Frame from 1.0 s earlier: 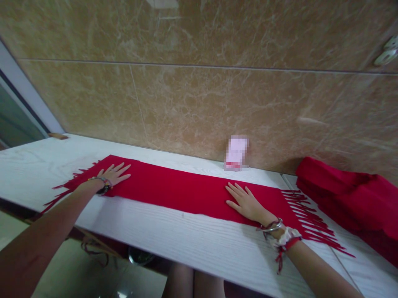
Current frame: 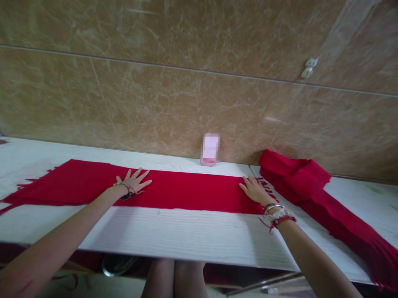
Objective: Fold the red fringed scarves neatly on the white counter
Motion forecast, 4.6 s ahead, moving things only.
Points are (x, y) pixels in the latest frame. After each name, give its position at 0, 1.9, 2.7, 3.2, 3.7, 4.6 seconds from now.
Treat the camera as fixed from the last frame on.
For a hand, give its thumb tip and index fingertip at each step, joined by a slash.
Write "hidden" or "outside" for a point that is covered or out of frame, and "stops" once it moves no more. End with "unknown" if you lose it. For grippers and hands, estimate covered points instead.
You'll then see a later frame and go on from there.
red fringed scarf: (148, 189) (144, 183) (145, 189) (143, 190) (145, 197) (146, 200)
left hand: (150, 182)/(148, 170) (177, 185)/(174, 173) (161, 173)/(163, 172) (152, 173)/(154, 173) (136, 199)/(140, 202) (131, 205)/(139, 205)
right hand: (237, 184)/(239, 176) (243, 183)/(244, 176) (225, 178)/(223, 176) (234, 180)/(231, 179) (249, 204)/(246, 206) (254, 210)/(249, 212)

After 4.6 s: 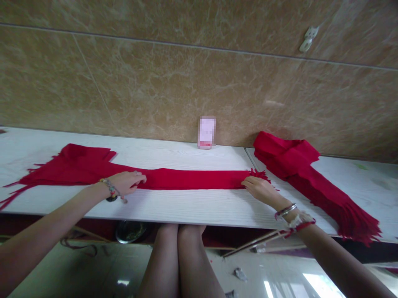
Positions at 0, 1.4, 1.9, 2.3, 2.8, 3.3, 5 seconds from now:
left hand: (134, 184)/(142, 184) (137, 182)/(158, 172) (145, 186)/(157, 174) (176, 184)/(182, 173) (177, 185)/(182, 173) (200, 179)/(202, 169) (196, 182)/(199, 172)
right hand: (246, 185)/(242, 187) (221, 183)/(210, 180) (221, 183)/(210, 182) (223, 185)/(213, 180) (226, 187)/(218, 182) (227, 180)/(221, 176) (254, 174)/(249, 175)

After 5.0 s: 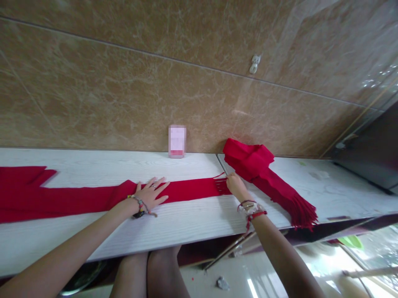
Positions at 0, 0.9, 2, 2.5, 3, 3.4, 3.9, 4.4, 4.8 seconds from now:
left hand: (165, 197)/(170, 184) (165, 197)/(169, 183) (178, 196)/(179, 181) (117, 198)/(119, 183) (68, 209)/(79, 191) outside/(27, 204) (13, 218)/(40, 209) (85, 206)/(98, 191) (108, 204)/(121, 190)
right hand: (224, 180)/(221, 181) (209, 190)/(202, 183) (197, 196)/(192, 184) (190, 192)/(189, 183) (138, 206)/(131, 195) (138, 206)/(131, 195) (137, 206)/(130, 195) (139, 201)/(132, 191) (160, 197)/(154, 188)

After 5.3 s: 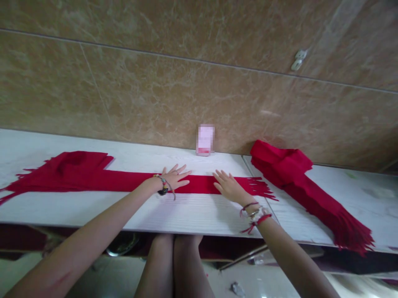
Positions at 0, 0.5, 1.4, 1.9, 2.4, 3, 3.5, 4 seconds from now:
red fringed scarf: (144, 181) (144, 183) (145, 181) (144, 182) (147, 181) (131, 181) stops
left hand: (185, 183)/(188, 173) (193, 187)/(196, 177) (208, 178)/(206, 178) (221, 181)/(218, 179) unknown
right hand: (217, 185)/(214, 176) (249, 186)/(247, 179) (219, 190)/(216, 190) (225, 191)/(223, 192) (230, 184)/(225, 182) (227, 170)/(225, 166) (225, 168)/(230, 163) (224, 161)/(223, 160)

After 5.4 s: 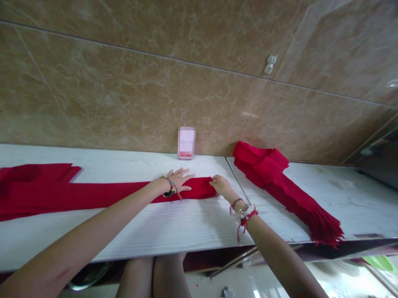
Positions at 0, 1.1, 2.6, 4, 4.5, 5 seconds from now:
red fringed scarf: (111, 195) (121, 188) (122, 186) (123, 186) (123, 183) (124, 187)
left hand: (189, 190)/(193, 177) (176, 181)/(190, 180) (174, 187)/(192, 181) (168, 187)/(189, 185) (179, 179)/(180, 180) (179, 194)/(183, 192)
right hand: (211, 183)/(210, 183) (222, 179)/(215, 171) (210, 183)/(206, 177) (212, 187)/(207, 178) (211, 190)/(201, 183) (216, 192)/(204, 185)

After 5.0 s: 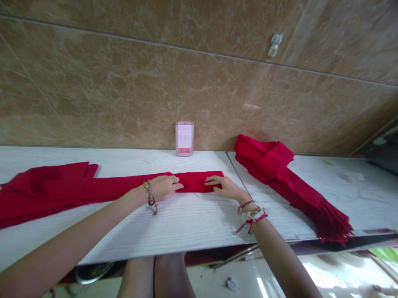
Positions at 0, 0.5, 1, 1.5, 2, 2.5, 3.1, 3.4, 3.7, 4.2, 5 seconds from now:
red fringed scarf: (119, 187) (121, 187) (131, 186) (135, 189) (135, 189) (138, 190) (139, 190) (135, 189) (130, 190) (130, 189) (127, 191)
left hand: (177, 192)/(182, 190) (185, 199)/(194, 186) (164, 199)/(172, 188) (137, 197)/(151, 189) (119, 206)/(153, 188) (115, 207)/(141, 190) (138, 196)/(146, 182) (99, 203)/(114, 188) (86, 199)/(101, 192) (55, 203)/(83, 198) (107, 203)/(117, 194)
right hand: (216, 189)/(203, 182) (213, 188)/(207, 181) (196, 184)/(193, 172) (187, 191)/(182, 179) (194, 187)/(180, 185) (199, 189)/(183, 189) (166, 190)/(163, 180) (146, 199)/(138, 188) (134, 197)/(125, 195) (140, 194)/(124, 194) (134, 200)/(128, 193)

